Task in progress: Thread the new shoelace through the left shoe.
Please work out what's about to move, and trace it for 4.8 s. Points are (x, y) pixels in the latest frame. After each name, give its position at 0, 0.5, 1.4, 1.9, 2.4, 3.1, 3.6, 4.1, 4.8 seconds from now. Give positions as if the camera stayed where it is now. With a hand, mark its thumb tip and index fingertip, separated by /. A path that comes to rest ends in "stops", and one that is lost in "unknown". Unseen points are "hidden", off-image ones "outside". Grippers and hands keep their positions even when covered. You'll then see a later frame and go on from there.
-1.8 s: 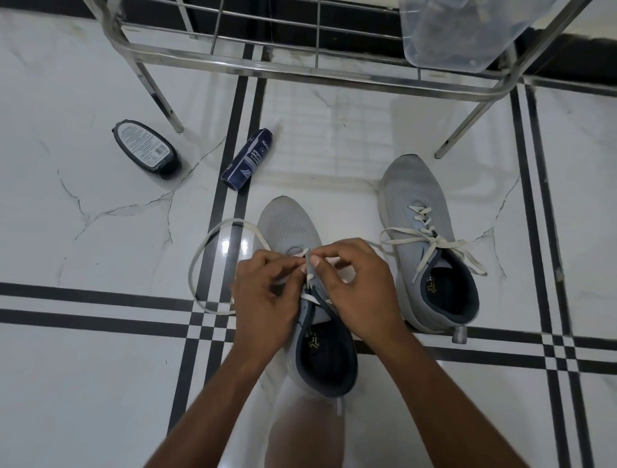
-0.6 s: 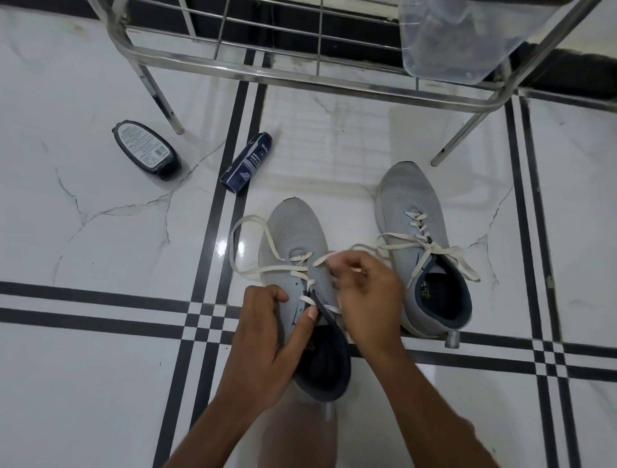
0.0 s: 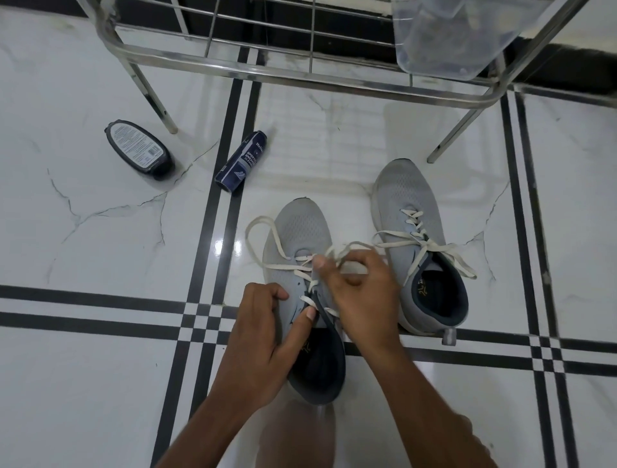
white shoelace: (305, 268) (305, 270) (307, 274) (304, 274) (303, 275) (325, 287) (301, 275) (297, 269) (303, 277)
left hand: (305, 309)/(287, 299) (300, 310)/(288, 298) (291, 308)/(288, 308) (285, 305)/(287, 309) (291, 305)/(284, 304) (303, 295)/(307, 287) (294, 310)/(279, 271) (294, 312)/(288, 294) (297, 306)/(293, 301)
right hand: (321, 255)/(338, 258) (320, 256)/(325, 267) (358, 263)/(334, 267) (333, 257)/(329, 276) (342, 269)/(347, 294) (356, 260)/(362, 280) (332, 263)/(324, 266) (303, 273)/(300, 276) (308, 285)/(320, 290)

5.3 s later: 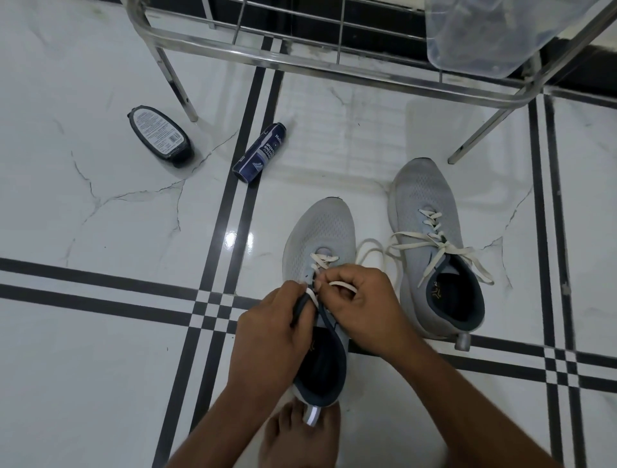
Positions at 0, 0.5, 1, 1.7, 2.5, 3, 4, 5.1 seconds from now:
grey sneaker: (316, 301) (315, 305) (313, 294) (312, 296) (319, 295) (319, 292) (325, 294) (340, 295)
white shoelace: (320, 268) (324, 269) (317, 274) (313, 271) (325, 271) (322, 271) (330, 269) (341, 281)
left hand: (307, 302)/(307, 296) (307, 306)/(311, 288) (294, 272)/(299, 276) (295, 268)/(293, 268) (298, 267)/(300, 273) (276, 248)/(283, 258) (316, 280)/(321, 271) (332, 285)/(334, 273)
right hand: (322, 281)/(314, 286) (321, 286)/(315, 284) (297, 323)/(337, 285) (298, 328)/(355, 295) (302, 322)/(352, 291) (305, 323)/(349, 294) (342, 313)/(346, 296) (369, 293)/(359, 306)

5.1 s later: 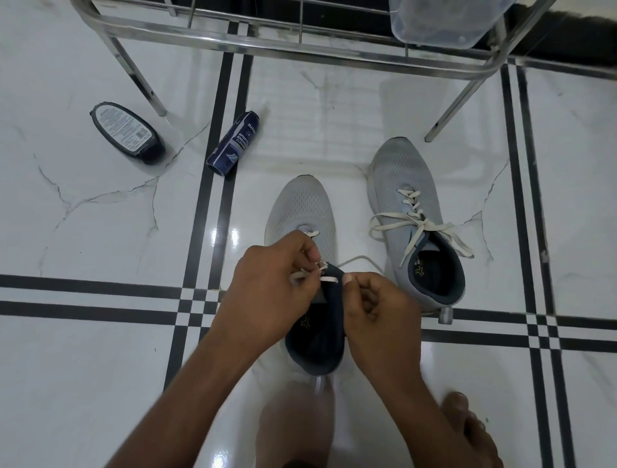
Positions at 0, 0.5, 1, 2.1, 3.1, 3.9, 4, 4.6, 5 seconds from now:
grey sneaker: (322, 280) (312, 278) (306, 275) (330, 276) (328, 275) (317, 276) (318, 275) (300, 274) (300, 275)
white shoelace: (322, 266) (312, 258) (309, 256) (328, 264) (327, 264) (310, 252) (309, 251) (302, 258) (303, 256)
left hand: (313, 271)/(314, 259) (303, 271)/(310, 256) (290, 271)/(284, 244) (324, 259)/(316, 265) (323, 269)/(324, 277) (308, 275)/(319, 269) (308, 276)/(317, 270) (308, 299)/(289, 303) (307, 301)/(288, 303)
right hand: (351, 276)/(343, 290) (350, 278)/(341, 289) (348, 278)/(340, 287) (353, 275)/(341, 286) (353, 276)/(342, 285) (340, 268)/(333, 264) (332, 267)/(324, 261) (356, 242)/(342, 250) (344, 246)/(339, 264)

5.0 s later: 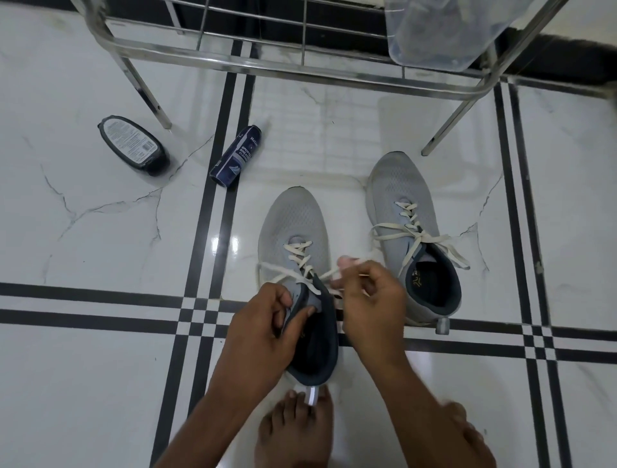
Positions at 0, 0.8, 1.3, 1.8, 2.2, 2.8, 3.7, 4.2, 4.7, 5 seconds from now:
grey sneaker: (301, 286) (300, 284) (304, 285) (299, 282) (300, 275) (297, 282) (296, 279) (297, 276) (298, 279) (293, 275)
left hand: (307, 311)/(289, 313) (304, 309)/(286, 313) (302, 304)/(290, 309) (304, 302)/(285, 302) (294, 354)/(296, 353) (319, 355)/(319, 351) (284, 282)/(291, 278) (297, 293)/(290, 285) (293, 303)/(287, 285) (270, 303)/(277, 291)
right hand: (344, 257)/(338, 275) (339, 257)/(339, 259) (341, 267)/(325, 270) (423, 235)/(394, 234) (320, 323)/(323, 317) (339, 264)/(327, 273) (310, 320)/(303, 310) (321, 310)/(326, 288) (322, 291)/(314, 297) (298, 308)/(295, 324)

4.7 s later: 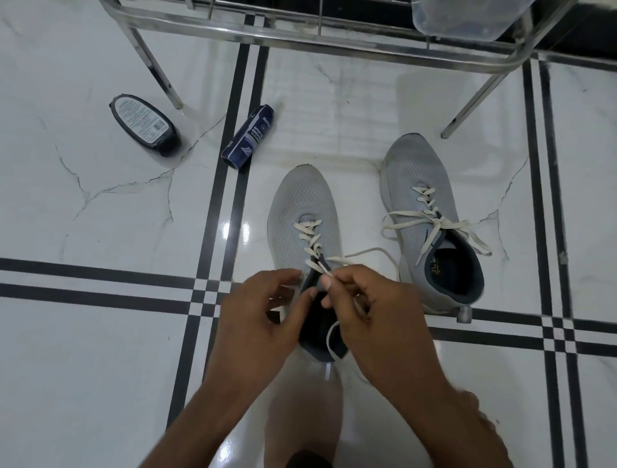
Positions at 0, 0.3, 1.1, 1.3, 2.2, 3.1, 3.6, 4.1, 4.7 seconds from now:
grey sneaker: (310, 262) (305, 259) (305, 258) (304, 259) (303, 257) (302, 258) (301, 257) (294, 256) (282, 253)
white shoelace: (314, 253) (308, 246) (309, 245) (309, 245) (308, 246) (304, 244) (305, 242) (295, 244) (280, 244)
left hand: (305, 287)/(299, 269) (281, 286)/(288, 275) (287, 283)/(294, 264) (284, 281)/(292, 267) (293, 281)/(304, 270) (280, 282)/(286, 273) (287, 283)/(293, 269) (285, 284)/(291, 274) (270, 280)/(280, 279)
right hand: (335, 275)/(326, 282) (309, 292)/(306, 308) (301, 281)/(307, 296) (306, 286)/(307, 296) (312, 274)/(310, 286) (310, 273)/(311, 281) (306, 286)/(313, 292) (315, 273)/(305, 278) (304, 277)/(303, 259)

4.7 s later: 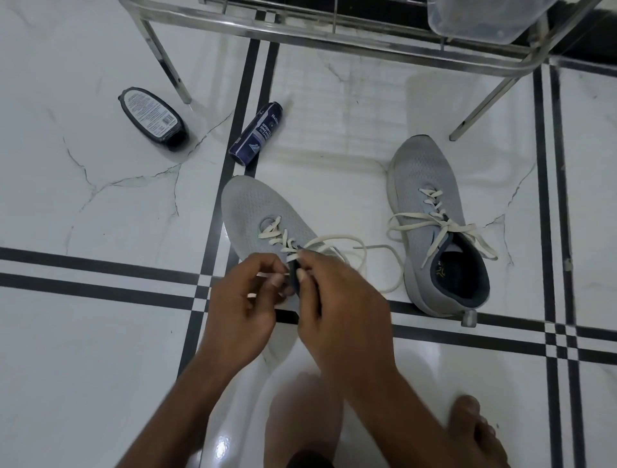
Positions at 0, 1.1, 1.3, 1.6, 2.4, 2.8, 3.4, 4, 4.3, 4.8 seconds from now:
grey sneaker: (289, 251) (322, 249) (322, 250) (316, 246) (316, 247) (320, 250) (319, 250) (323, 261) (339, 252) (433, 399)
white shoelace: (287, 242) (324, 243) (324, 242) (311, 240) (317, 239) (321, 239) (320, 241) (326, 246) (343, 230) (445, 296)
left hand: (276, 277)/(286, 277) (262, 242)/(252, 241) (313, 241)/(313, 261) (243, 199)/(263, 224) (301, 244)/(300, 253) (298, 245)/(296, 260) (290, 241)/(289, 259) (305, 246)/(306, 254) (324, 203)/(331, 213) unknown
right hand: (310, 276)/(309, 257) (298, 299)/(379, 261) (296, 302)/(354, 273) (303, 300)/(364, 272) (344, 252)/(346, 258) (378, 233)/(396, 235) (357, 242)/(347, 265) (355, 242)/(346, 250) (371, 204)/(356, 212) unknown

